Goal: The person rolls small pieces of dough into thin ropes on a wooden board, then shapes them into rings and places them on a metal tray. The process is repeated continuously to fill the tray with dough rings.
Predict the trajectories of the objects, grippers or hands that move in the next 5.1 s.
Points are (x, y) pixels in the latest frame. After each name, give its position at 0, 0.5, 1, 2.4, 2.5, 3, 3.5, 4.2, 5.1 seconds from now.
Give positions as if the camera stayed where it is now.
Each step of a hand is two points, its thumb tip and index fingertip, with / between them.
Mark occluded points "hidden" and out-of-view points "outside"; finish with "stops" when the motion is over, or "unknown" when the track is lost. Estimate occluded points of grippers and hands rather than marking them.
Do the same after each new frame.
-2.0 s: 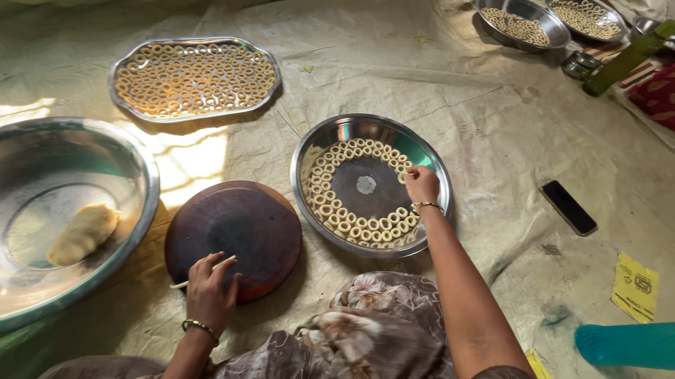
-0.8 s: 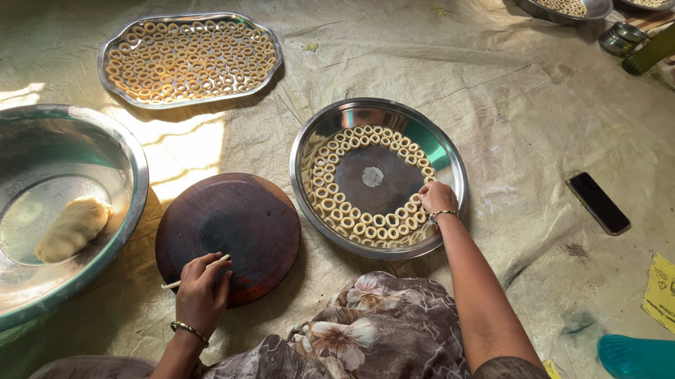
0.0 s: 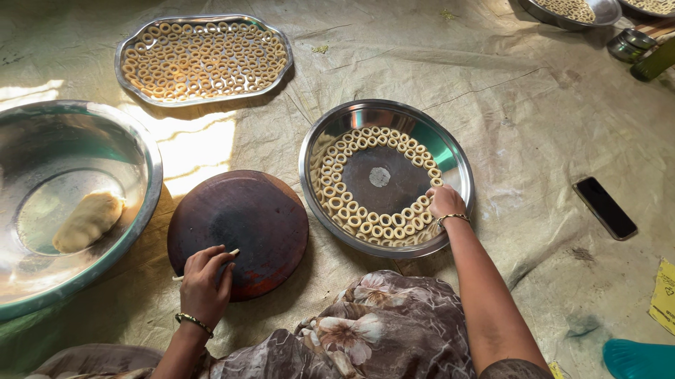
thin dough rope: (208, 265) (210, 266) (217, 263) (210, 260) (216, 258) (215, 256) (198, 257) (205, 263) (220, 256)
left hand: (232, 264)/(231, 257) (174, 263)/(173, 256) (208, 275)/(199, 260) (195, 266)/(205, 266) (204, 270)/(215, 271) (196, 266)/(204, 266) (179, 265)/(183, 255) (178, 276)/(176, 271) (259, 272)/(236, 238)
right hand: (434, 203)/(427, 196) (429, 178)/(432, 162) (290, 206)/(286, 197) (227, 255)/(219, 248) (228, 252)/(221, 245) (236, 250)/(229, 243) (251, 252)/(251, 245) (227, 257)/(229, 254) (264, 217)/(265, 216)

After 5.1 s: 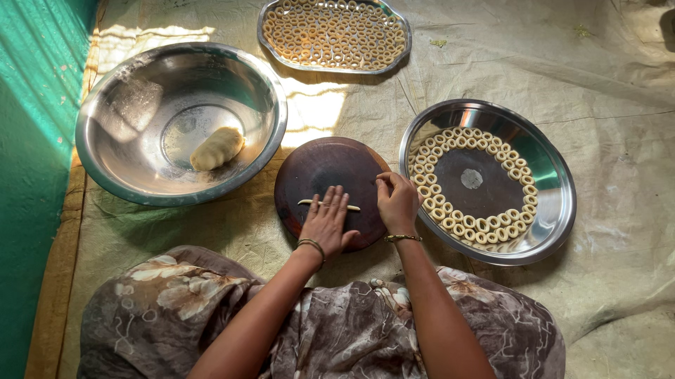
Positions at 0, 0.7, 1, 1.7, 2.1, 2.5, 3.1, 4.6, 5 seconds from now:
thin dough rope: (328, 205) (330, 226) (327, 209) (332, 225) (329, 209) (330, 219) (332, 215) (336, 233) (337, 225)
left hand: (358, 230)/(345, 194) (367, 270)/(351, 229) (368, 232)/(350, 196) (374, 277)/(359, 233) (382, 238)/(364, 201) (378, 269)/(365, 226) (376, 246)/(358, 206) (319, 238)/(320, 220) (320, 227)/(320, 224)
right hand: (380, 181)/(379, 181) (385, 180)/(384, 177) (386, 182)/(397, 167) (383, 182)/(394, 166) (383, 182)/(395, 167) (381, 183)/(394, 166) (381, 186)/(393, 169) (358, 238)/(355, 220) (354, 223)/(355, 218)

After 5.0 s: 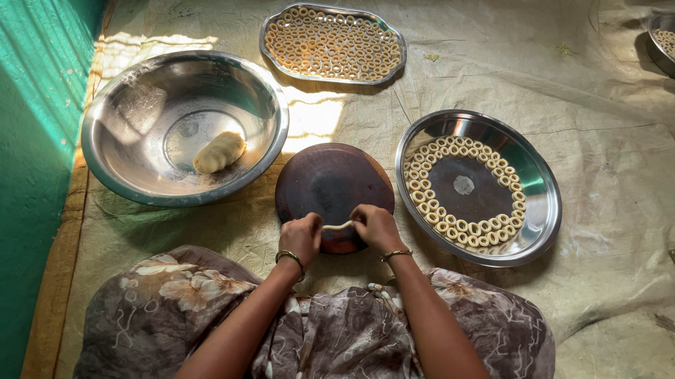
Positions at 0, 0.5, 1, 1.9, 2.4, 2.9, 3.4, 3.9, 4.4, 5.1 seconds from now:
thin dough rope: (335, 226) (334, 209) (327, 207) (326, 211) (330, 209) (332, 212) (318, 222) (316, 231) (315, 233) (312, 211)
left hand: (319, 228)/(319, 226) (318, 211)/(320, 217) (318, 207)/(325, 209) (321, 204)/(327, 210) (328, 211)/(330, 211) (326, 215)/(330, 214) (321, 210)/(324, 215) (326, 219)/(326, 225) (327, 223)/(325, 227) (335, 210)/(332, 200)
right hand: (352, 224)/(352, 220) (357, 207)/(350, 202) (336, 214)/(336, 210) (334, 214)/(336, 209) (334, 215)/(338, 212) (332, 218)/(344, 217) (343, 202)/(345, 208) (331, 225)/(329, 217) (332, 225)/(331, 222) (338, 214)/(336, 202)

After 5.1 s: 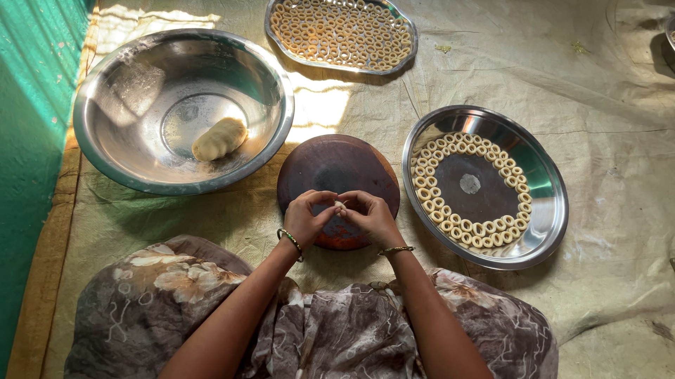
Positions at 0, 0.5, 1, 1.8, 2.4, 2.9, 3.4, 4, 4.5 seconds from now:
thin dough rope: (314, 207) (310, 196) stops
left hand: (338, 208)/(335, 197) (334, 209)/(334, 207) (331, 208)/(334, 210) (330, 211)/(333, 215) (325, 207)/(333, 206) (324, 205)/(331, 200) (323, 204)/(332, 197) (319, 202)/(327, 197) (325, 204)/(332, 200)

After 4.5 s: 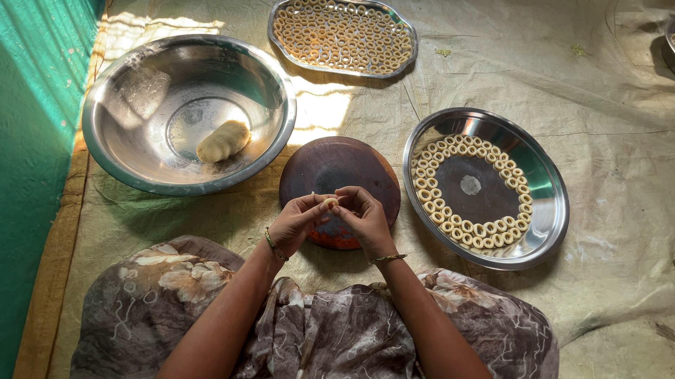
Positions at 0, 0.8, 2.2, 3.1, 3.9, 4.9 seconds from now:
left hand: (326, 204)/(333, 201) (324, 207)/(333, 201) (321, 205)/(328, 199) (317, 198)/(327, 202) (316, 200)/(327, 202) (310, 191)/(329, 194)
right hand: (334, 208)/(336, 194) (332, 209)/(334, 196) (342, 197)/(334, 197) stops

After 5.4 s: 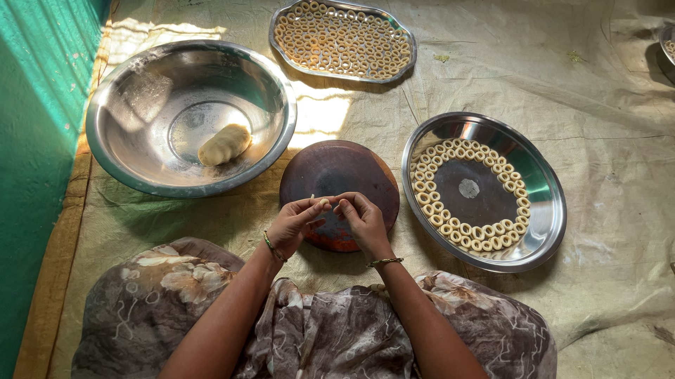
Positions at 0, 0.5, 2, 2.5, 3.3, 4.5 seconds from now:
small dough ring: (326, 205) (326, 205) (333, 212) (371, 193) (525, 215) hidden
left hand: (319, 205)/(327, 205) (322, 208)/(328, 207) (337, 222)/(336, 212) (354, 241)/(347, 212) (335, 236)/(336, 219) (335, 233)/(337, 223)
right hand: (341, 201)/(334, 202) (340, 203)/(334, 203) (342, 213)/(339, 210) (374, 192)/(376, 193) (521, 217)/(525, 216) (521, 220)/(518, 216)

